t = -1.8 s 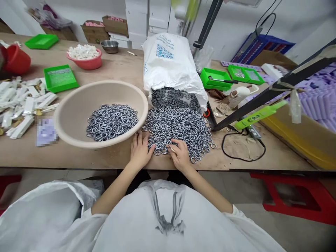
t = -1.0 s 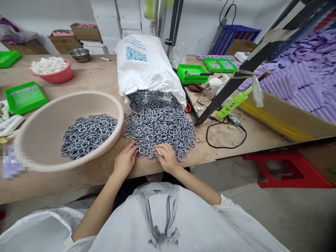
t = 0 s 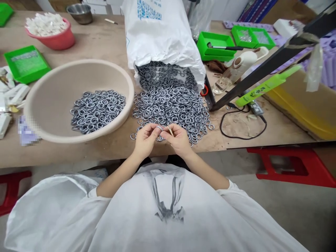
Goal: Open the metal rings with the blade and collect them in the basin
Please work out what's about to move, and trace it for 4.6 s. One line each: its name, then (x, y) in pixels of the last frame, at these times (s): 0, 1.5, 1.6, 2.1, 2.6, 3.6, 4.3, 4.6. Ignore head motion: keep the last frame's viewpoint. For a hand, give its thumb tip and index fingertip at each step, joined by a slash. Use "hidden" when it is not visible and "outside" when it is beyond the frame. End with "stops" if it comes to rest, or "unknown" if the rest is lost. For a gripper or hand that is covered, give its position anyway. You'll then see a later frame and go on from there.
small blade with white handle: (171, 132) (168, 124) (162, 124) (164, 120) (166, 127) (157, 137) (159, 121) (158, 121)
metal ring: (159, 130) (151, 140) (148, 139) hidden hidden hidden hidden hidden
metal ring: hidden hidden hidden hidden (158, 132) (153, 138) (149, 137) (141, 139)
left hand: (161, 128)/(161, 130) (153, 139)/(155, 146) (149, 136)/(153, 137) (150, 128)/(149, 131) (158, 129)/(156, 138) (156, 129)/(154, 139) (151, 136)/(153, 138) (144, 133)/(146, 135)
right hand: (161, 132)/(164, 132) (162, 125)/(165, 126) (158, 126)/(160, 122) (157, 122)/(158, 123) (158, 128)/(161, 131) (155, 138)/(162, 144) (156, 123)/(160, 121) (157, 121)/(158, 120)

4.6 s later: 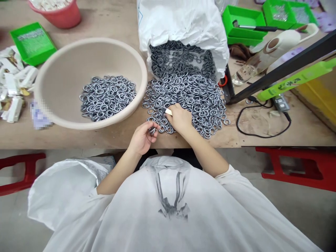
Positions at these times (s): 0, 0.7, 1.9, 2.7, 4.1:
small blade with white handle: (169, 112) (178, 120) (162, 111) (179, 121) (157, 117)
metal ring: hidden (170, 123) (145, 132) hidden hidden
metal ring: hidden hidden hidden (171, 127) (149, 130)
left hand: (156, 123)/(157, 126) (171, 121)/(168, 126) (147, 127)/(148, 126) (172, 125)/(167, 133) (150, 129)/(152, 126)
right hand: (167, 112)/(169, 111) (171, 119)/(174, 125) (161, 112)/(163, 114) (172, 121)/(174, 129) (156, 118)/(157, 117)

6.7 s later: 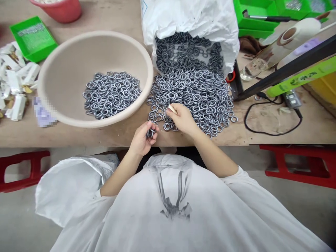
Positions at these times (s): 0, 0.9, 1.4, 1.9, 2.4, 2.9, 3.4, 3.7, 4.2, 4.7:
small blade with white handle: (172, 109) (181, 125) (177, 123) (183, 124) (180, 130) (185, 117) (165, 112) (167, 111) (181, 120) (174, 129)
metal ring: hidden (172, 126) (175, 133) (170, 127) (169, 129) (171, 135) (154, 129) (154, 127) hidden hidden
left hand: (155, 122)/(155, 127) (175, 122)/(169, 131) (177, 128)/(170, 136) (172, 124)/(170, 129) (173, 126)/(169, 132) (171, 131)/(168, 138) (158, 127)/(154, 130) (160, 125)/(154, 128) (174, 122)/(164, 123) (173, 122)/(163, 123)
right hand: (166, 111)/(167, 114) (177, 125)/(178, 130) (176, 122)/(185, 131) (172, 129)/(175, 131) (175, 132)/(177, 133) (176, 117)/(179, 124) (166, 113)/(168, 113) (167, 113)/(168, 115) (173, 122)/(172, 122) (169, 131)/(172, 133)

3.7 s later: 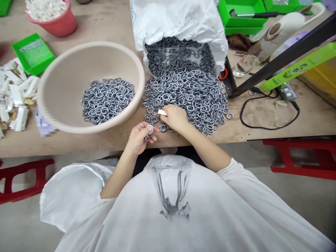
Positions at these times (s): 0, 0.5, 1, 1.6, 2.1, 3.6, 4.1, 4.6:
small blade with white handle: (162, 112) (174, 120) (169, 130) (170, 131) (178, 121) hidden hidden (189, 125)
left hand: (155, 126)/(149, 130) (167, 123)/(159, 125) (166, 123)/(158, 125) (169, 129)/(159, 129) (107, 91)/(99, 89) (273, 197)/(263, 195) (280, 202)/(266, 198) (197, 111)/(197, 102)
right hand: (162, 114)/(164, 116) (166, 123)/(166, 123) (163, 132)/(167, 133) (164, 131)/(173, 136) (172, 120)/(175, 127) unknown

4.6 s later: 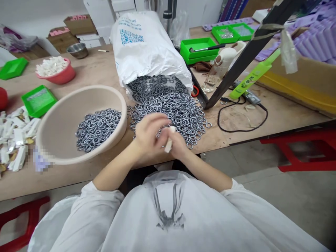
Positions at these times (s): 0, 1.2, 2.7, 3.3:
small blade with white handle: (170, 140) (198, 135) (155, 151) (148, 141)
metal ring: hidden hidden (149, 148) (135, 153)
left hand: (167, 129)/(168, 121) (140, 150)/(137, 144) (148, 145)/(150, 154) (137, 151)/(140, 149)
right hand: (173, 122)/(170, 131) (195, 127)/(191, 134) (150, 155)/(160, 157) (148, 143)/(149, 141)

